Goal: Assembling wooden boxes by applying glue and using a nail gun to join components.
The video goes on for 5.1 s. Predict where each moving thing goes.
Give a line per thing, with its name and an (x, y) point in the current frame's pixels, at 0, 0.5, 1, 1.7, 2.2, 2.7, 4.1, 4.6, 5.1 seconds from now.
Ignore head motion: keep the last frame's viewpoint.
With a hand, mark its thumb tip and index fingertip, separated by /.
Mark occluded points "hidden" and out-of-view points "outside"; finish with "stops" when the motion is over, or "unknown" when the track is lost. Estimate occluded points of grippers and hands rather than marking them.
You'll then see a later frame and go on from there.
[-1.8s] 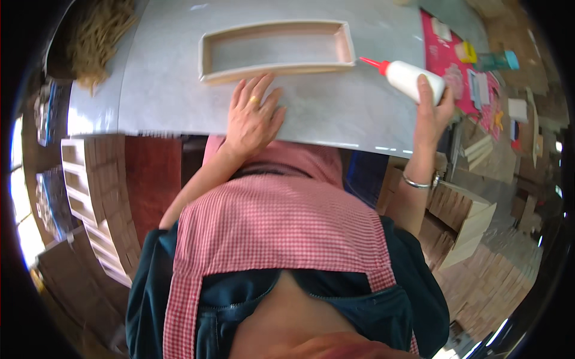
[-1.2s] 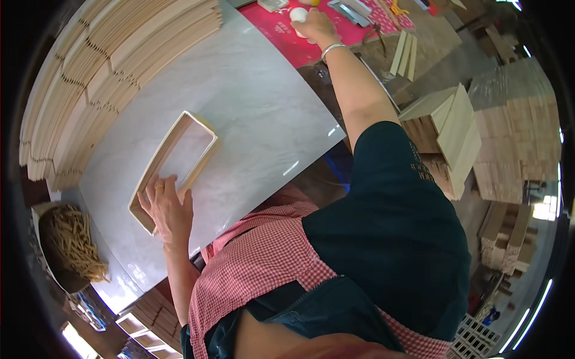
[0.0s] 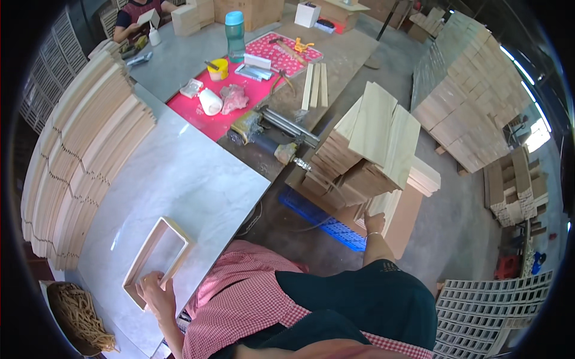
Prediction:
wide thin wooden panel: (382, 206) (447, 178) (161, 260) (140, 251) (150, 267) (154, 266) (162, 266) stops
narrow wooden strip: (307, 86) (307, 86) (307, 86) (307, 86) (307, 86) (307, 86) (307, 86) (308, 84) (315, 63)
left hand: (169, 283)/(161, 276) (169, 283)/(150, 266) (123, 281)/(120, 267) (129, 305)/(126, 296) (150, 304)/(145, 303) (149, 306)/(144, 305) (155, 315)/(154, 316) (160, 336)/(147, 331) (147, 335)/(136, 331)
right hand: (365, 211)/(378, 217) (429, 187)/(425, 190) (203, 214)/(205, 213) (158, 198)/(166, 208) (172, 214)/(178, 216) (175, 223)/(182, 216) (194, 225)/(194, 225) (283, 92)/(289, 90) (309, 86)/(316, 88)

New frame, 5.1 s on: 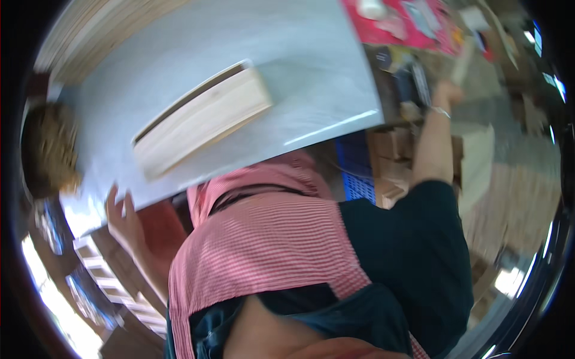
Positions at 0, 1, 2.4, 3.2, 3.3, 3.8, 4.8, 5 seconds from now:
narrow wooden strip: (463, 63) (171, 106) (180, 101) (182, 102) (183, 101) (187, 98) (181, 105) (179, 105)
left hand: (126, 197)/(115, 187) (135, 133)/(134, 126) (134, 134)/(137, 129) (133, 151)/(138, 143) (132, 152)/(138, 144) (208, 133)/(182, 107) (243, 123)/(231, 94) (246, 123)/(235, 86)
right hand: (445, 73)/(447, 78) (251, 54)/(246, 49) (258, 53)/(258, 51) (264, 73)/(261, 70) (263, 74)/(259, 71) (264, 73)/(264, 69) (257, 79)/(254, 73) (256, 80)/(253, 74)

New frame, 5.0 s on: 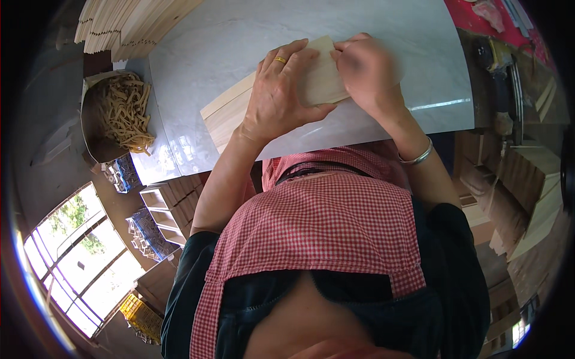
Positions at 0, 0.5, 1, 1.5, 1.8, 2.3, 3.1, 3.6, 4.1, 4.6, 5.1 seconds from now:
wide thin wooden panel: (275, 94) (276, 94) (279, 97) (280, 99) (281, 96) (281, 96) (281, 94) (286, 91) (287, 92) (288, 94) (293, 94)
yellow pneumatic nail gun: (497, 74) (497, 74) (497, 74) (497, 74) (497, 74) (497, 74) (508, 63) (443, 99) (426, 95) (418, 62) (410, 33)
right hand: (340, 56)/(337, 49) (341, 54)/(336, 49) (357, 82)/(356, 83) (372, 87)/(370, 81) (367, 93)/(364, 87) (369, 88)/(369, 90) (504, 86)/(513, 83) (428, 137)/(433, 130) (411, 133)/(416, 126) (403, 106)/(413, 112) (396, 79)/(413, 88)

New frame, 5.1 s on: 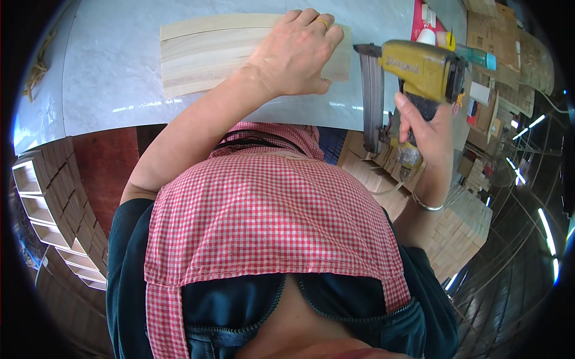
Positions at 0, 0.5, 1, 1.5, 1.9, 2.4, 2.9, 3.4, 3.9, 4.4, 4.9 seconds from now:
rectangular wooden box frame: hidden hidden hidden (282, 66) (302, 61) (303, 62) (326, 46) (339, 42) (306, 44) (297, 45) (297, 43)
wide thin wooden panel: (254, 56) (253, 57) (252, 58) (282, 43) (304, 38) (306, 39) (338, 29) (351, 29) (321, 37) (313, 39) (305, 44)
narrow wooden strip: (252, 21) (251, 22) (249, 21) (283, 12) (308, 8) (312, 10) (341, 6) (352, 6) (312, 8) (293, 9) (276, 14)
yellow pneumatic nail gun: (416, 75) (408, 50) (412, 55) (417, 97) (397, 93) (397, 90) (391, 89) (390, 88) (334, 58) (339, 37) (339, 5)
left hand: (317, 63)/(327, 29) (321, 65)/(329, 32) (314, 64)/(322, 28) (209, 70)/(220, 30) (260, 62)/(261, 27) (259, 62)/(263, 24) (279, 63)/(286, 19) (294, 60)/(298, 17) (267, 67)/(267, 23) (266, 62)/(255, 28) (256, 25)/(241, 30)
right hand: (396, 96)/(397, 104) (394, 72)/(396, 80) (397, 76)/(397, 85) (399, 113)/(398, 120) (380, 114)/(382, 117) (380, 115)/(383, 117) (373, 124)/(376, 107) (368, 127)/(370, 114) (328, 98)/(335, 99) (338, 82)/(346, 78) (339, 47)/(349, 52)

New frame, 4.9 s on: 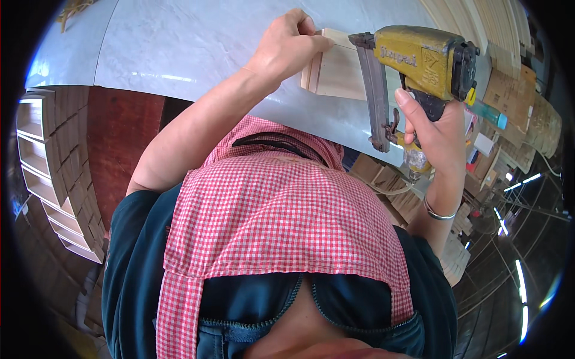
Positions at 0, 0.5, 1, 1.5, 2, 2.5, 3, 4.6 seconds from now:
rectangular wooden box frame: (355, 72) (356, 73) (359, 76) (358, 77) (363, 75) (236, 7) (206, 13) hidden
wide thin wooden panel: (361, 74) (361, 76) (365, 77) (364, 78) (366, 75) (233, 11) (203, 15) hidden
narrow wooden strip: (343, 38) (341, 40) (379, 54) (379, 56) (378, 50) (266, 4) (230, 3) hidden
yellow pneumatic nail gun: (417, 66) (417, 56) (456, 94) (448, 87) (461, 126) (429, 139) hidden hidden
left hand: (327, 44)/(312, 43) (322, 51)/(308, 31) (357, 86)/(378, 51) (359, 91)/(382, 54) (358, 85)/(382, 51) (186, 21)/(183, 18) (164, 70)/(172, 73) (73, 197)/(77, 195)
right hand: (400, 95)/(403, 99) (406, 88)/(409, 90) (438, 110)/(437, 115) (433, 107)/(431, 114) (442, 130)/(442, 135) (416, 146)/(429, 146) (432, 127)/(439, 125) (374, 60)/(384, 52)

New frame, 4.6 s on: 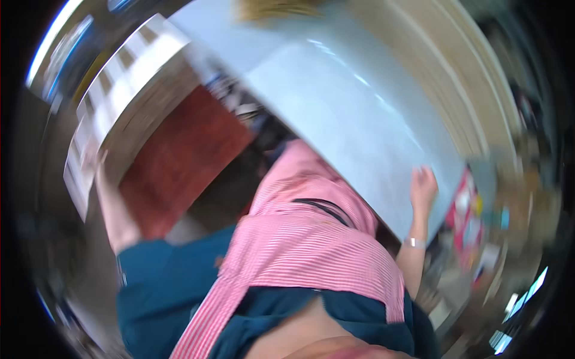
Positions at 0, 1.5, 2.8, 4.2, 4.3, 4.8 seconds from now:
crumpled pink rag: hidden (449, 229) (339, 124) hidden hidden hidden
left hand: (112, 139)/(114, 143) (216, 98)/(217, 105) (254, 84)/(257, 94) (259, 82)/(259, 100) (258, 82)/(260, 100) (264, 85)/(264, 104)
right hand: (415, 173)/(421, 169) (462, 218)/(458, 221) (325, 144)/(326, 127) (483, 150)/(480, 159) stops

